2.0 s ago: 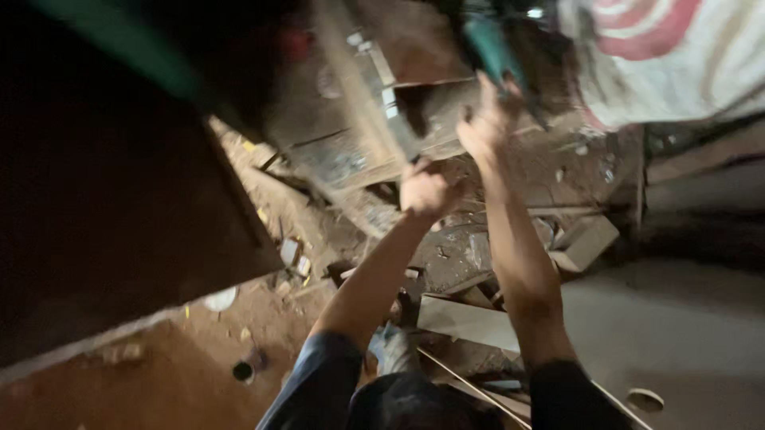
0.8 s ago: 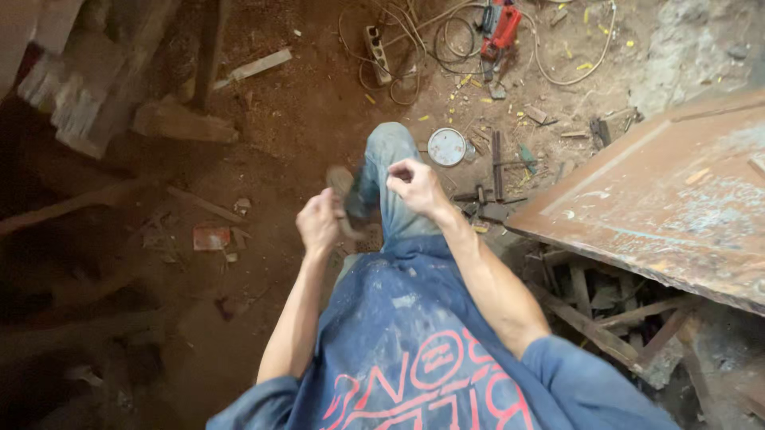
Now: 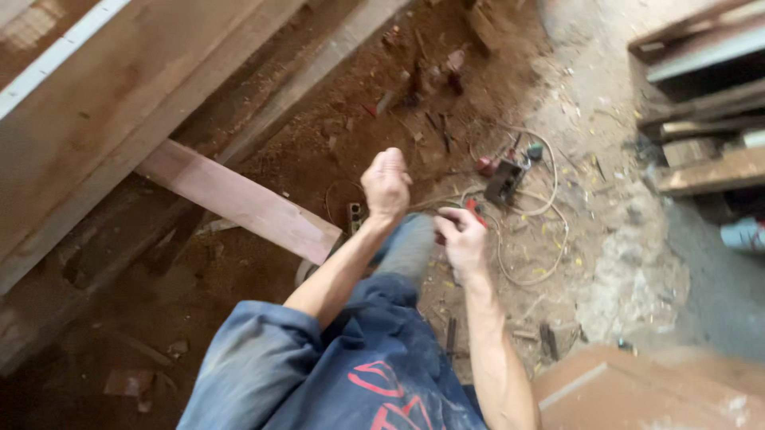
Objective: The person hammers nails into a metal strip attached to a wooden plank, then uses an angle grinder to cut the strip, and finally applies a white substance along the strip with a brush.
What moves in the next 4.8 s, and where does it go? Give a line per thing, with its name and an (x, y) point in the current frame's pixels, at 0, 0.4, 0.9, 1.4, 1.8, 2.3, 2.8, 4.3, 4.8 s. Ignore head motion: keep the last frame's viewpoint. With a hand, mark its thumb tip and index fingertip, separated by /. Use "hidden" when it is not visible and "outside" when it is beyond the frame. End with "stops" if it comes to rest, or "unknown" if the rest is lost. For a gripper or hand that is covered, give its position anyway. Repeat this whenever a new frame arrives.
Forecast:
left hand: (392, 153)/(403, 169) (414, 59)/(419, 65) outside outside outside outside outside outside outside
right hand: (437, 220)/(437, 213) (459, 136)/(458, 130) outside outside outside outside outside outside outside

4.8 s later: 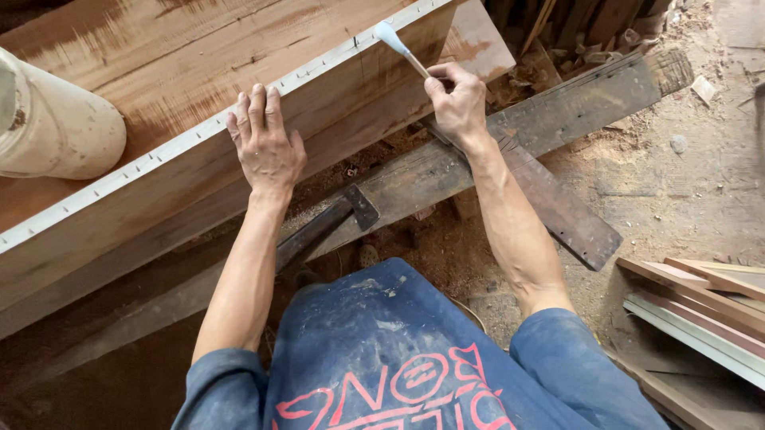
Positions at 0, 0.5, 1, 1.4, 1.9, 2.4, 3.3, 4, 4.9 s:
small wooden-handled brush: (410, 57) (440, 37) (470, 22) (412, 50) (404, 50) (456, 19) (380, 63) (459, 24) (352, 103)
right hand: (432, 75)/(430, 68) (459, 57)/(456, 52) (481, 35)/(482, 33) (428, 71)/(428, 66) (419, 78)/(417, 71) (459, 53)/(456, 48) (399, 81)/(397, 76) (477, 44)/(474, 39) (372, 120)/(371, 108)

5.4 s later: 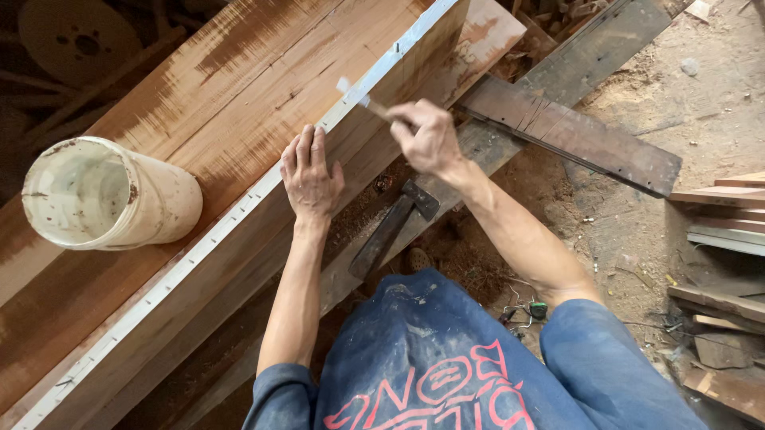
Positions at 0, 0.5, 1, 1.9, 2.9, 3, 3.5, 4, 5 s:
small wooden-handled brush: (373, 106) (383, 106) (493, 7) (396, 95) (406, 41) (436, 14) (388, 95) (377, 120) (139, 167)
long wooden plank with white nailed edge strip: (245, 236) (245, 236) (245, 236) (245, 236) (250, 236) (250, 238) (254, 253) (235, 251) (214, 273)
left hand: (334, 165)/(317, 129) (334, 166)/(316, 131) (333, 168)/(308, 133) (333, 164)/(307, 130) (332, 149)/(320, 126) (334, 145)/(322, 129) (334, 163)/(333, 142) (315, 166)/(295, 142) (269, 210)/(248, 185)
right hand: (400, 122)/(395, 115) (415, 107)/(408, 100) (499, 21)/(497, 15) (419, 104)/(413, 92) (438, 59)/(432, 56) (463, 24)/(459, 24) (418, 76)/(413, 80) (405, 135)/(396, 125) (155, 143)/(165, 147)

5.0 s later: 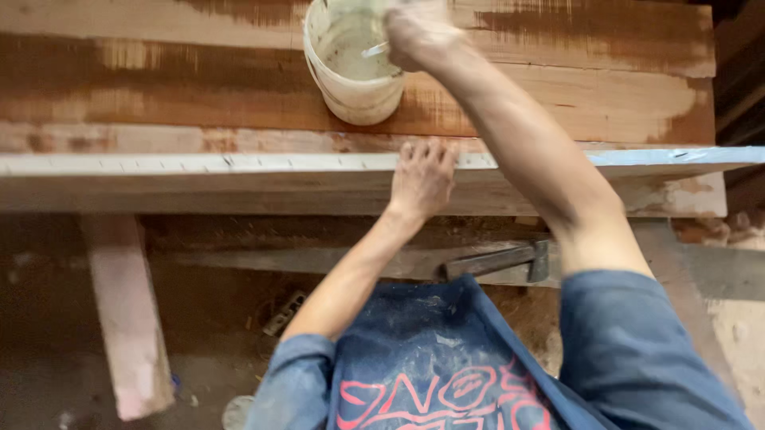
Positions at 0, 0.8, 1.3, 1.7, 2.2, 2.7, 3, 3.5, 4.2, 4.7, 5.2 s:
small wooden-handled brush: (380, 49) (521, 147) (565, 193) (593, 187) (594, 179) (529, 178) (628, 179) (557, 184) (512, 186) (659, 190) (498, 186)
left hand: (441, 175)/(450, 144) (427, 191)/(438, 155) (437, 183)/(448, 148) (436, 179)/(445, 146) (428, 174)/(437, 144) (438, 176)/(447, 142) (438, 174)/(446, 142) (438, 180)/(449, 147) (442, 180)/(452, 146) (439, 178)/(449, 146) (428, 181)/(437, 141)
right hand: (412, 45)/(412, 54) (541, 179)/(533, 168) (572, 221)/(573, 212) (599, 217)/(602, 206) (593, 207)/(594, 201) (536, 211)/(537, 202) (629, 206)/(632, 201) (548, 219)/(555, 206) (530, 218)/(531, 205) (648, 215)/(654, 205) (513, 216)/(512, 205)

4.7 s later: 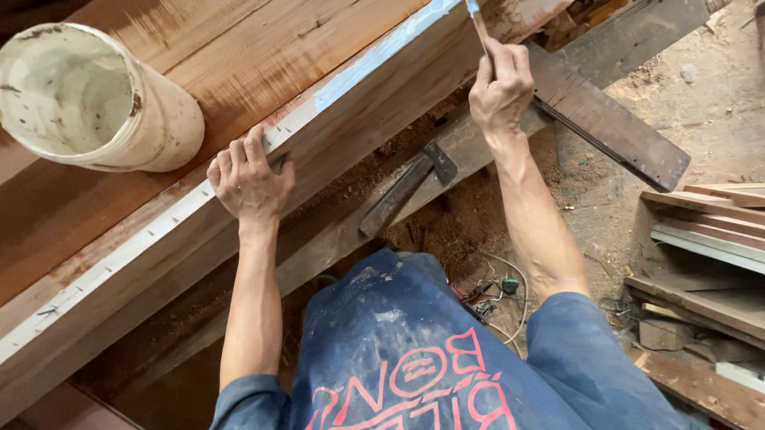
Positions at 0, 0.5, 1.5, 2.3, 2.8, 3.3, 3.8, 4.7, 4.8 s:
small wooden-handled brush: (479, 24) (333, 130) (328, 131) (369, 99) (398, 85) (437, 43) (450, 13) (256, 109) (193, 89)
left hand: (284, 159)/(259, 128) (282, 166)/(252, 128) (270, 179)/(236, 144) (268, 174)/(237, 148) (241, 194)/(215, 174) (271, 167)/(242, 152) (258, 168)/(222, 133) (248, 176)/(198, 146) (233, 188)/(181, 166)
right hand: (486, 54)/(486, 41) (365, 147)/(359, 136) (362, 150)/(351, 137) (386, 125)/(379, 116) (404, 116)/(396, 95) (454, 67)/(443, 45) (459, 48)/(453, 36) (295, 124)/(281, 114) (234, 90)/(225, 85)

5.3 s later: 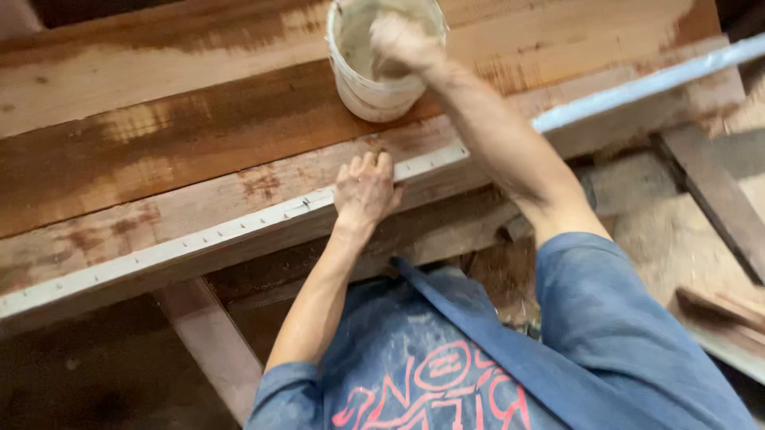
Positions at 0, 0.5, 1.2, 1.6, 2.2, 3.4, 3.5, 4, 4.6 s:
small wooden-handled brush: (513, 114) (541, 156) (544, 145) (536, 142) (461, 163) (566, 146) (541, 147) (514, 150) (478, 180)
left hand: (399, 188)/(382, 166) (390, 198)/(375, 174) (379, 188)/(365, 161) (378, 188)/(365, 161) (377, 193)/(366, 162) (373, 195)/(361, 169) (373, 195)/(362, 169) (369, 196)/(362, 186) (366, 212)/(369, 202)
right hand: (387, 48)/(383, 45) (563, 176)/(555, 164) (555, 171)/(554, 161) (544, 175)/(540, 166) (472, 193)/(470, 185) (566, 173)/(565, 162) (550, 171)/(548, 161) (532, 176)/(526, 167) (516, 193)/(512, 194)

